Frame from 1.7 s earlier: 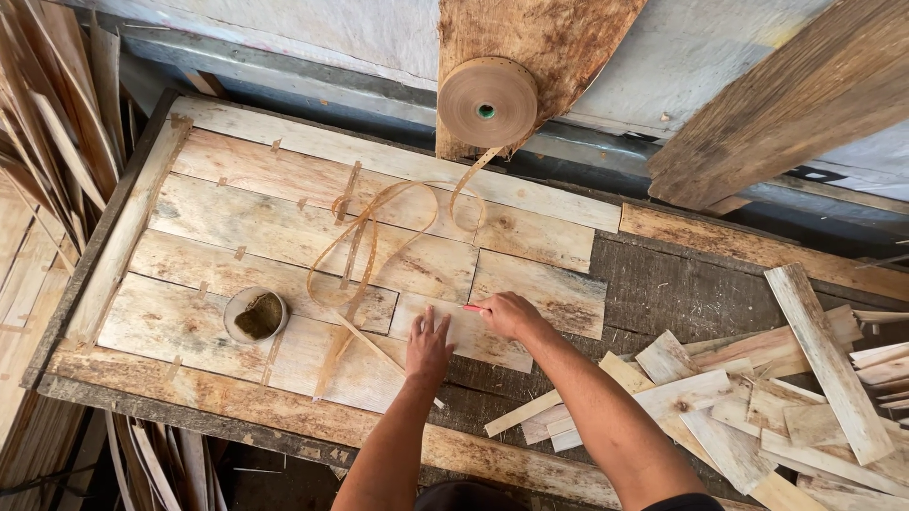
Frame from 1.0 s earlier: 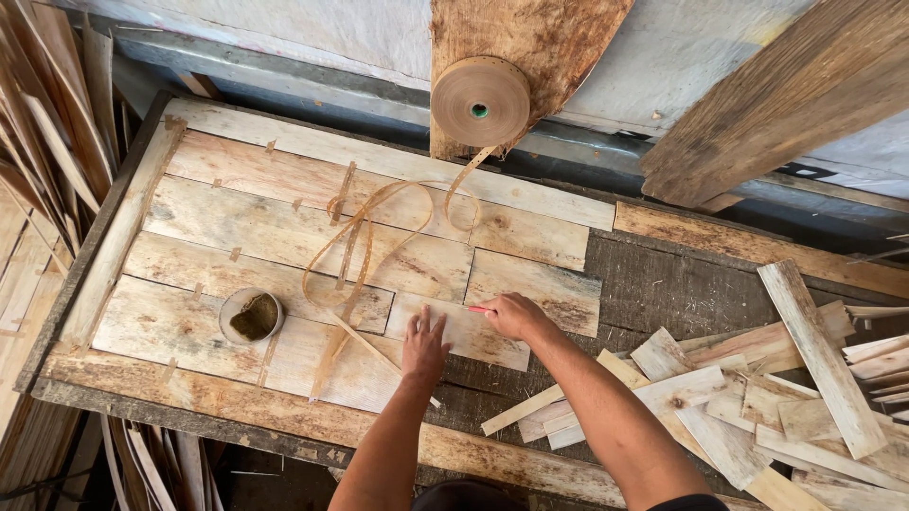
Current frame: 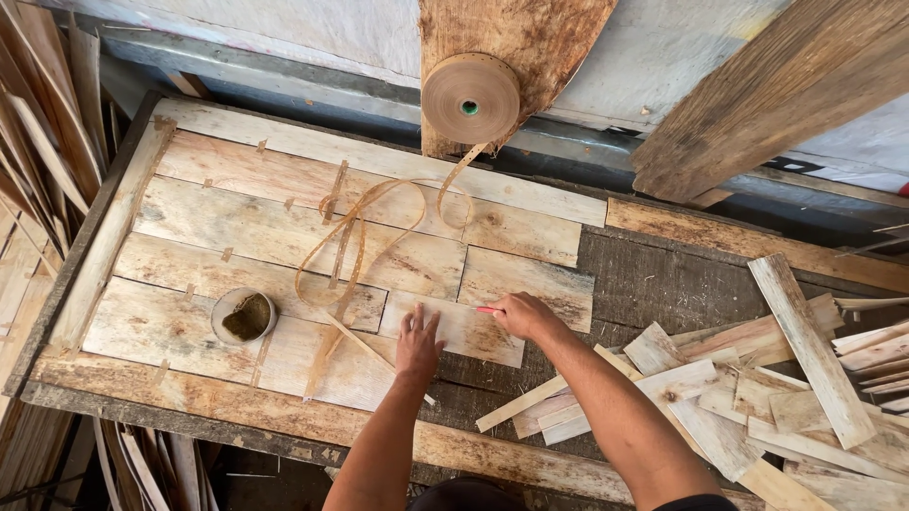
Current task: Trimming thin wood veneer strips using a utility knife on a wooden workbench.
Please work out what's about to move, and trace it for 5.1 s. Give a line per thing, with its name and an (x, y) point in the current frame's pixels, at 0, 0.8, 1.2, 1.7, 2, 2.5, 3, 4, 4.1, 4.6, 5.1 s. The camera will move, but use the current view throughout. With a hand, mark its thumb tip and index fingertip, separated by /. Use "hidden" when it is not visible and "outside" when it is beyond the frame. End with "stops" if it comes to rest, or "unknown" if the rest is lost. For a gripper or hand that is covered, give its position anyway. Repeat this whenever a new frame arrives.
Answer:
red utility knife: (490, 311) (503, 312) (508, 313) (515, 315) (519, 315) (535, 317) (536, 318) (512, 307) (487, 305) (418, 294) (530, 290)
right hand: (497, 313)/(488, 308) (510, 317)/(505, 320) (515, 317)/(508, 316) (525, 318)/(517, 314) (531, 318)/(521, 316) (542, 321)/(536, 322) (544, 323)/(535, 318) (522, 312)/(514, 307) (495, 308)/(487, 302) (419, 297)/(411, 286) (531, 299)/(537, 285)

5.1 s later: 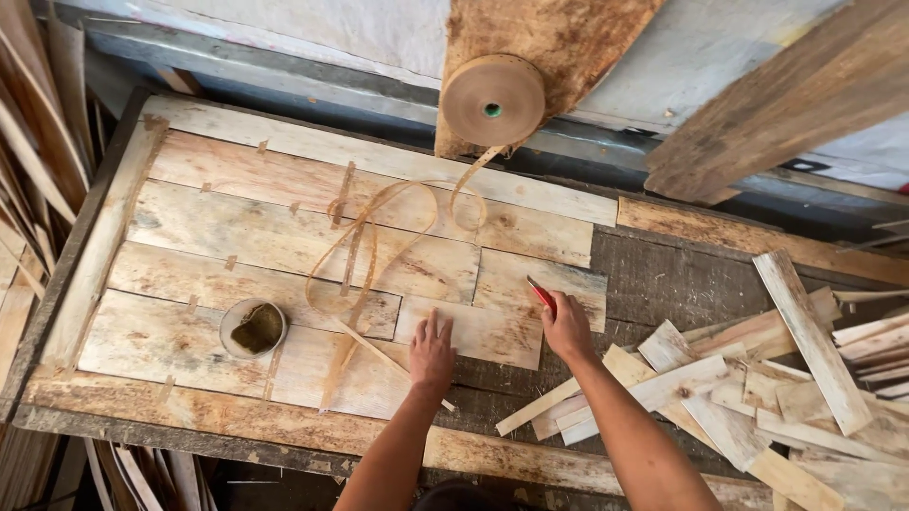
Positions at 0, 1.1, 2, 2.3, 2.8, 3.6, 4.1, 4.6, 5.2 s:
left hand: (454, 352)/(448, 316) (452, 343)/(436, 332) (452, 351)/(432, 345) (467, 331)/(448, 332) (463, 326)/(466, 323) (466, 334)/(441, 317) (468, 337)/(439, 317) (459, 336)/(443, 326) (455, 334)/(452, 329)
right hand: (546, 306)/(552, 291) (485, 323)/(496, 302) (493, 325)/(494, 321) (508, 321)/(505, 318) (504, 334)/(501, 334) (491, 342)/(489, 342) (489, 337)/(492, 337) (487, 339)/(490, 333) (508, 322)/(512, 315)

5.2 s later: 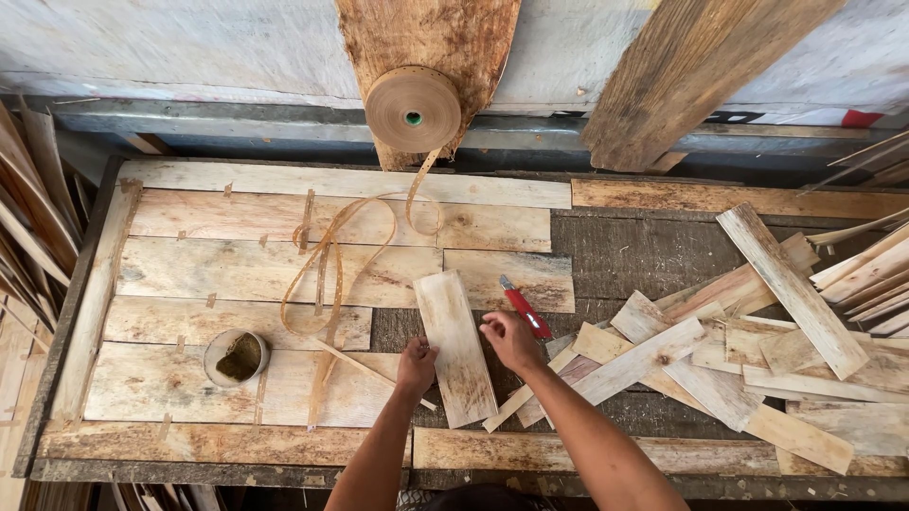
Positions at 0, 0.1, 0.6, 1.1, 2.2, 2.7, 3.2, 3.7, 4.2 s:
red utility knife: (525, 308) (525, 308) (525, 308) (525, 308) (499, 296) (483, 300) (481, 301) (483, 308) (483, 318)
pale veneer piece with brown speckled end: (456, 349) (459, 350) (460, 356) (464, 359) (461, 364) stops
right hand: (481, 328)/(485, 320) (474, 333)/(477, 324) (473, 331)/(469, 330) (480, 314)/(480, 318) (504, 314)/(507, 301) (491, 316)/(493, 301) (490, 315)/(491, 302) (489, 322)/(489, 311) (487, 332)/(493, 324)

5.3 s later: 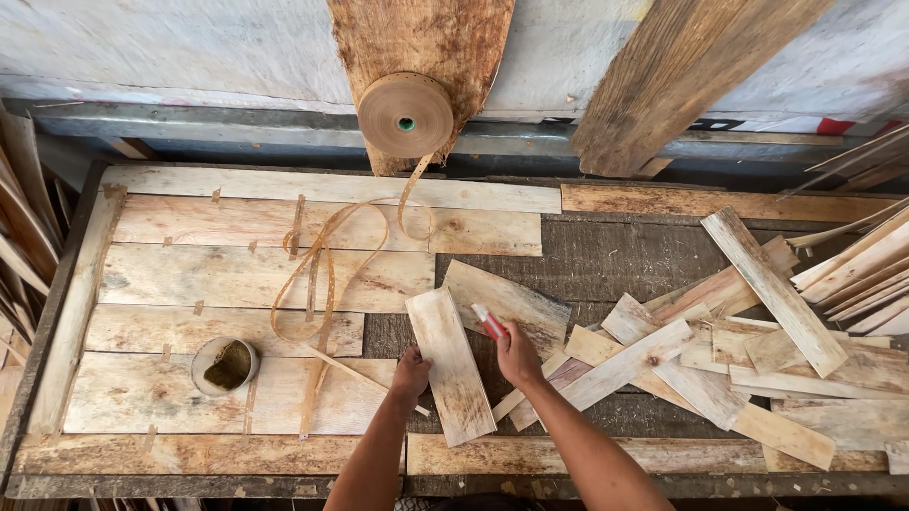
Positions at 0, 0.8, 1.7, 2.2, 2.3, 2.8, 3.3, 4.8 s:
pale veneer piece with brown speckled end: (452, 366) (453, 361) (437, 362) (440, 362) (440, 360) (435, 362) (435, 362) (437, 337)
thin veneer sliver: hidden (469, 333) (504, 327) (475, 333) (470, 338) (451, 361) (460, 378) hidden
left hand: (431, 358)/(429, 352) (435, 355)/(435, 351) (420, 355)/(417, 351) (420, 355)/(406, 347) (416, 354)/(404, 346) (438, 348)/(436, 350) (382, 331)/(360, 333) (395, 372)/(386, 351)
right hand: (504, 333)/(503, 326) (470, 337)/(470, 340) (500, 322)/(497, 328) (479, 343)/(475, 337) (476, 349)/(473, 340) (461, 368)/(459, 364) (470, 379)/(465, 379) (470, 365)/(446, 321)

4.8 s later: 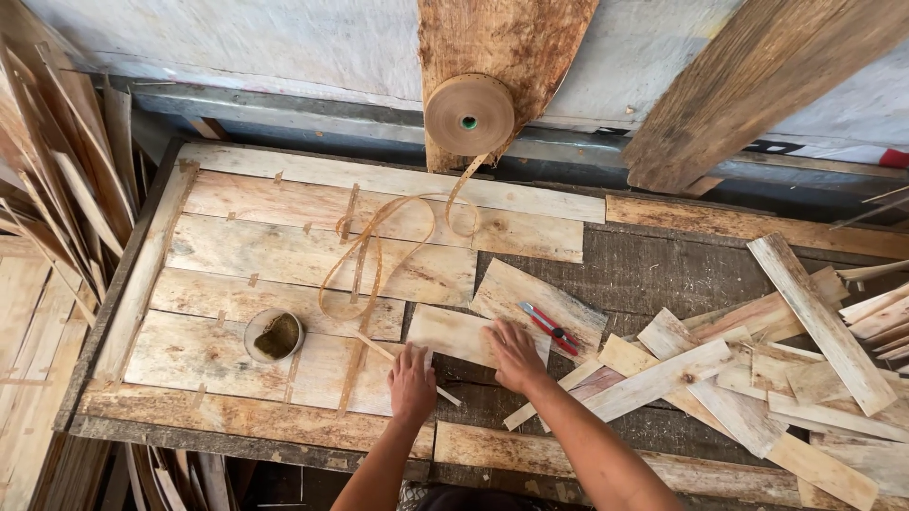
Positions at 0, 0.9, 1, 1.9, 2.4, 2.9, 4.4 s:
red utility knife: (550, 328) (550, 328) (550, 328) (550, 328) (550, 328) (550, 328) (618, 270)
left hand: (431, 369)/(424, 347) (431, 374)/(423, 345) (432, 374)/(425, 344) (431, 376)/(424, 343) (431, 377)/(424, 342) (430, 374)/(423, 342) (470, 368)/(457, 343)
right hand: (506, 371)/(486, 325) (492, 379)/(489, 324) (494, 373)/(487, 325) (498, 372)/(488, 323) (501, 367)/(489, 320) (491, 361)/(495, 312) (564, 301)/(575, 286)

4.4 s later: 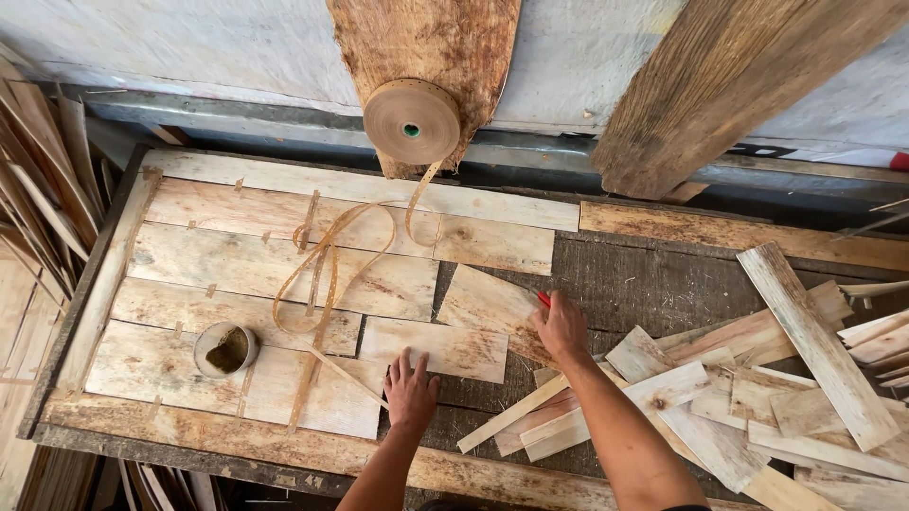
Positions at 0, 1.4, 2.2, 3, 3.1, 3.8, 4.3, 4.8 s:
red utility knife: (545, 299) (522, 343) (507, 357) (508, 361) (511, 362) (501, 361) (504, 362) (511, 351)
wide veneer piece with dark stained corner: (504, 314) (538, 285) stops
left hand: (436, 380)/(424, 353) (407, 377)/(396, 351) (397, 383)/(386, 350) (395, 384)/(381, 350) (392, 381)/(380, 349) (438, 380)/(432, 343) (438, 370)/(428, 308) (437, 371)/(430, 306)
right hand: (539, 310)/(552, 294) (516, 355)/(535, 342) (505, 365)/(521, 351) (505, 368)/(519, 352) (507, 368)/(523, 355) (499, 371)/(516, 353) (500, 372)/(515, 356) (505, 364)/(520, 356)

